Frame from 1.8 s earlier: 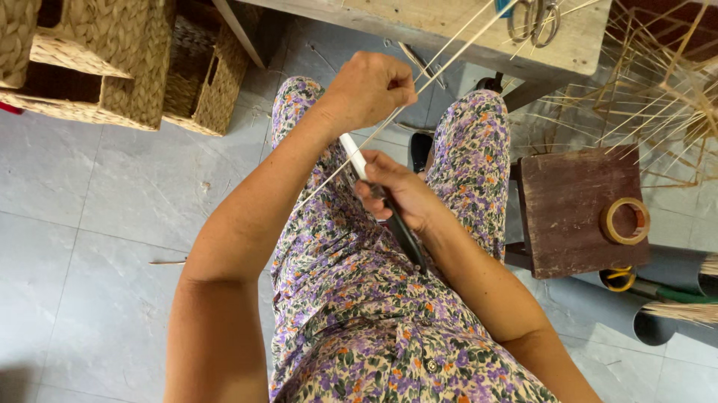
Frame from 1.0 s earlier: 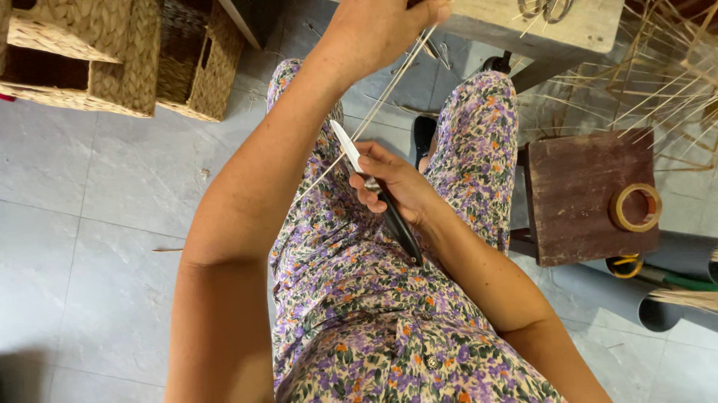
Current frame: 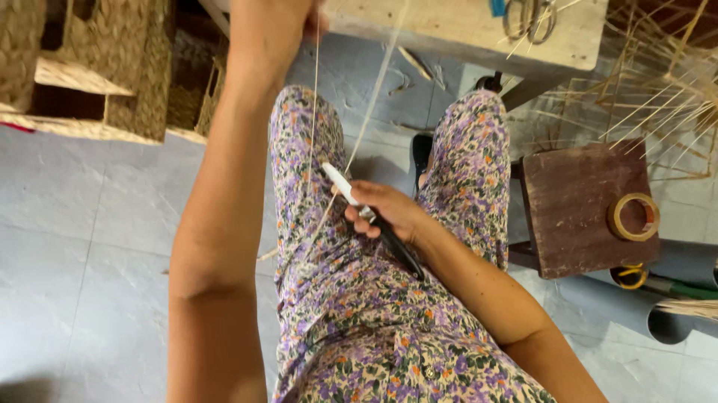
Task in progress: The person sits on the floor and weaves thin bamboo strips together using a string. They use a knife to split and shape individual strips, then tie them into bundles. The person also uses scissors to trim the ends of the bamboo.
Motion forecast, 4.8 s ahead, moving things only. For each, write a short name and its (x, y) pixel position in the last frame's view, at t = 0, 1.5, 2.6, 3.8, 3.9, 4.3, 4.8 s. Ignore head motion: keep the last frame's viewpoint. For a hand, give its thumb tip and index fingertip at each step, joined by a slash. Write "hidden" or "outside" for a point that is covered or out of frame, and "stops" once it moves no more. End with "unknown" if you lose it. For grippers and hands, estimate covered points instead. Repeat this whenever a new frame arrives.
black-handled knife: (374, 219) (592, 215) (548, 196) (449, 159) (470, 162) (459, 165) (448, 181)
long bamboo strip: (361, 134) (416, 68) (416, 68) (439, 154) (442, 155) (393, 196) hidden
thin split bamboo strip: (317, 50) (577, 103) (572, 109) (622, 130) stops
left hand: outside (248, 117)/(247, 105) (174, 259)/(172, 244) (228, 255)/(238, 251) (226, 255)/(235, 251) (270, 185)/(276, 167) (441, 152)/(451, 133)
right hand: (355, 189)/(339, 191) (646, 187)/(637, 180) (589, 177)/(583, 169) (467, 114)/(452, 97) (497, 117)/(481, 100) (432, 147)/(419, 147) (454, 179)/(416, 169)

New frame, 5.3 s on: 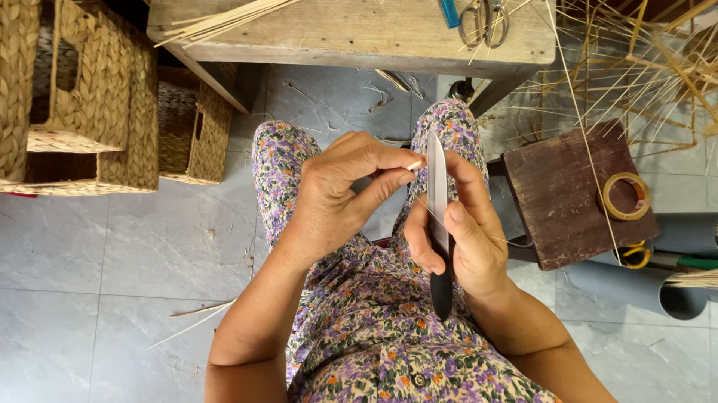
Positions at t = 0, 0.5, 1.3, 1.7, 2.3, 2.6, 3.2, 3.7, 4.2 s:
black-handled knife: (439, 224) (434, 224) (431, 224) (436, 226) (432, 228) (430, 229) (436, 226) (432, 220) (423, 237)
long bamboo strip: (286, 263) (282, 251) (280, 246) (282, 250) (277, 259) (284, 256) (280, 259) (279, 225) (256, 239)
left hand: (410, 177)/(412, 160) (413, 180)/(413, 159) (406, 170)/(412, 151) (409, 175)/(407, 157) (407, 167)/(398, 159) (407, 166)/(398, 164) (402, 165)/(401, 155) (392, 168)/(393, 157) (411, 153)/(408, 134)
right hand: (458, 204)/(432, 150) (455, 209)/(432, 158) (449, 212)/(428, 156) (456, 203)/(431, 151) (451, 204)/(425, 153) (451, 208)/(425, 155) (454, 198)/(432, 144) (442, 191)/(424, 146) (428, 181)/(403, 153)

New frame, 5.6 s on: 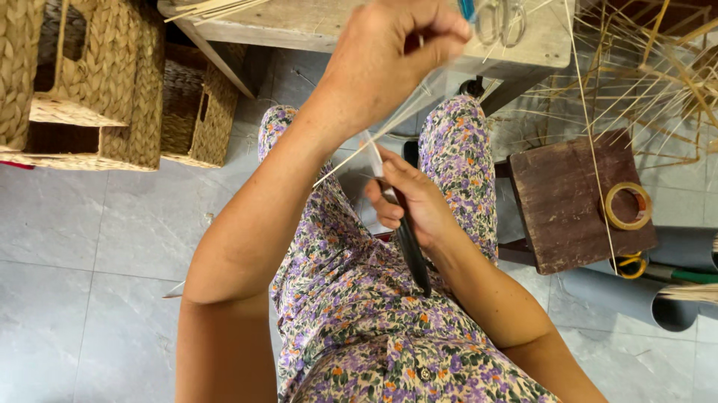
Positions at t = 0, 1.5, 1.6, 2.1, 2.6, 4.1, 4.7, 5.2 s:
black-handled knife: (396, 210) (408, 212) (390, 220) (411, 206) (400, 210) (414, 193) (416, 185) (473, 180)
long bamboo strip: (353, 154) (379, 127) (375, 129) (387, 122) (389, 113) (418, 127) (472, 132) (522, 117)
thin split bamboo strip: (409, 101) (439, 65) (443, 49) (442, 79) (432, 53) (307, 58) (184, 73) (180, 81)
left hand: (454, 54)/(455, 39) (413, 105)/(399, 101) (424, 88)/(405, 85) (389, 124)/(387, 114) (411, 87)/(401, 83) (318, 114)/(317, 110) (229, 141)/(227, 134) (224, 162)/(223, 155)
right hand: (390, 165)/(370, 147) (390, 162)/(370, 142) (373, 173)/(355, 153) (401, 157)/(380, 136) (387, 163)/(367, 143) (409, 151)/(389, 131) (428, 146)/(422, 118) (507, 137)/(500, 109)

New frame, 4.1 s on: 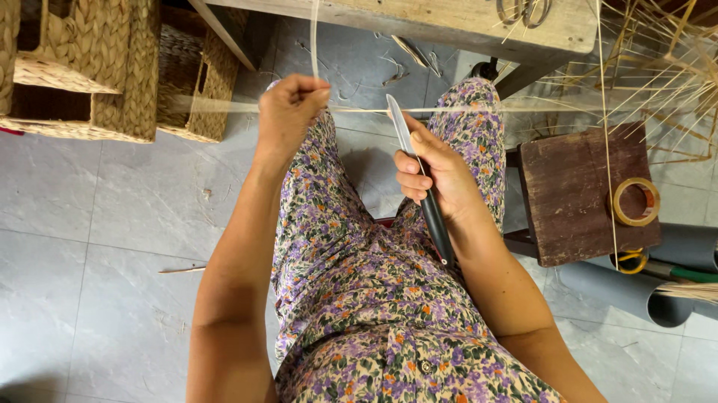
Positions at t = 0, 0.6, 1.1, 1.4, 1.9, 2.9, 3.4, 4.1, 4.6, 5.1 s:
black-handled knife: (420, 179) (423, 171) (481, 168) (560, 162) (575, 121) (426, 179) (416, 171) (479, 151) (439, 148) (462, 130)
long bamboo strip: (432, 110) (487, 118) (539, 106) (580, 54) (613, 50) (559, 104) stops
thin split bamboo strip: (314, 28) (181, 37) (177, 45) (187, 42) outside (347, 92) (353, 113) (346, 139) (445, 81) (376, 123)
left hand: (323, 90)/(322, 86) (228, 115)/(227, 108) (223, 137)/(222, 129) (238, 140)/(236, 129) (169, 149)/(159, 137) (377, 106)/(379, 100) (371, 123)/(377, 116) (363, 145)/(378, 141) (396, 191)/(409, 187) (284, 167)/(300, 172)
right hand: (418, 135)/(397, 112) (437, 131)/(433, 100) (522, 124)/(516, 95) (612, 136)/(617, 100) (621, 96)/(629, 70) (420, 172)/(423, 115) (407, 157)/(406, 119) (485, 115)/(492, 91) (425, 145)/(418, 117) (437, 130)/(450, 123)

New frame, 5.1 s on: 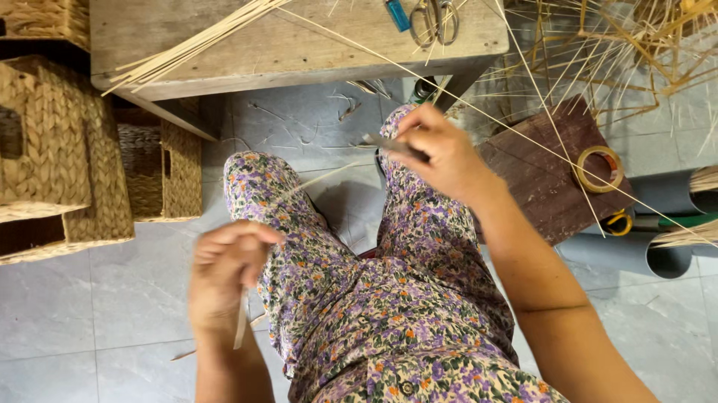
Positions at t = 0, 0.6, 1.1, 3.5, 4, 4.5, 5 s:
black-handled knife: (413, 153) (559, 60) (546, 85) (446, 177) (401, 194) (404, 213) (396, 226)
long bamboo strip: (482, 113) (482, 113) (482, 113) (403, 91) (354, 96) (343, 162) (374, 184)
thin split bamboo strip: (325, 176) (530, 34) (525, 67) (518, 80) stops
left hand: (254, 236)/(271, 236) (258, 171)/(281, 157) (296, 178)/(308, 166) unknown
right hand: (390, 160)/(400, 150) (542, 74)/(541, 64) (528, 82)/(534, 73) (424, 157)/(418, 153) (379, 172)/(370, 170) (389, 203)/(375, 160) (377, 217)/(365, 188)

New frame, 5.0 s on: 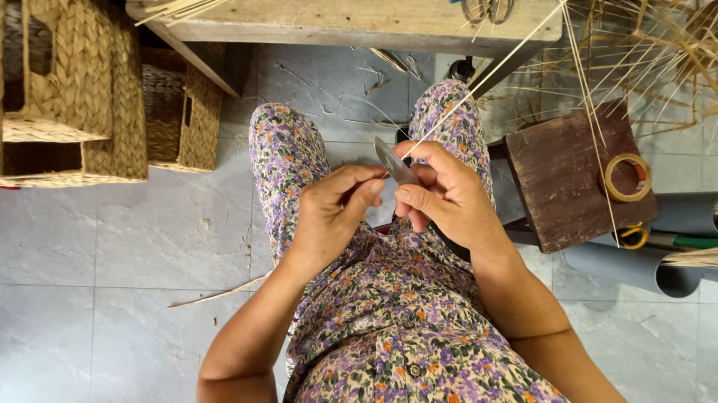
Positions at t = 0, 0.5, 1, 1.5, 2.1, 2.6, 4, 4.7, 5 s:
black-handled knife: (421, 199) (434, 196) (415, 206) (416, 210) (430, 200) (411, 211) (443, 188) (449, 187) (459, 183)
long bamboo strip: (415, 147) (419, 150) (418, 146) (403, 141) (412, 138) (414, 141) (399, 164) (410, 162) (402, 164)
left hand: (378, 185)/(383, 172) (376, 188)/(380, 178) (377, 186)/(376, 181) (366, 178)/(366, 167) (364, 175)/(363, 166) (365, 183)/(364, 175) (334, 208)/(336, 199) (353, 202)/(355, 195) (336, 211)/(339, 199)
right hand: (403, 188)/(395, 157) (417, 178)/(414, 152) (396, 194)/(390, 166) (399, 205)/(413, 132) (406, 183)/(401, 137) (396, 203)/(387, 156) (425, 169)/(423, 141) (432, 168)/(429, 142) (441, 161)/(440, 131)

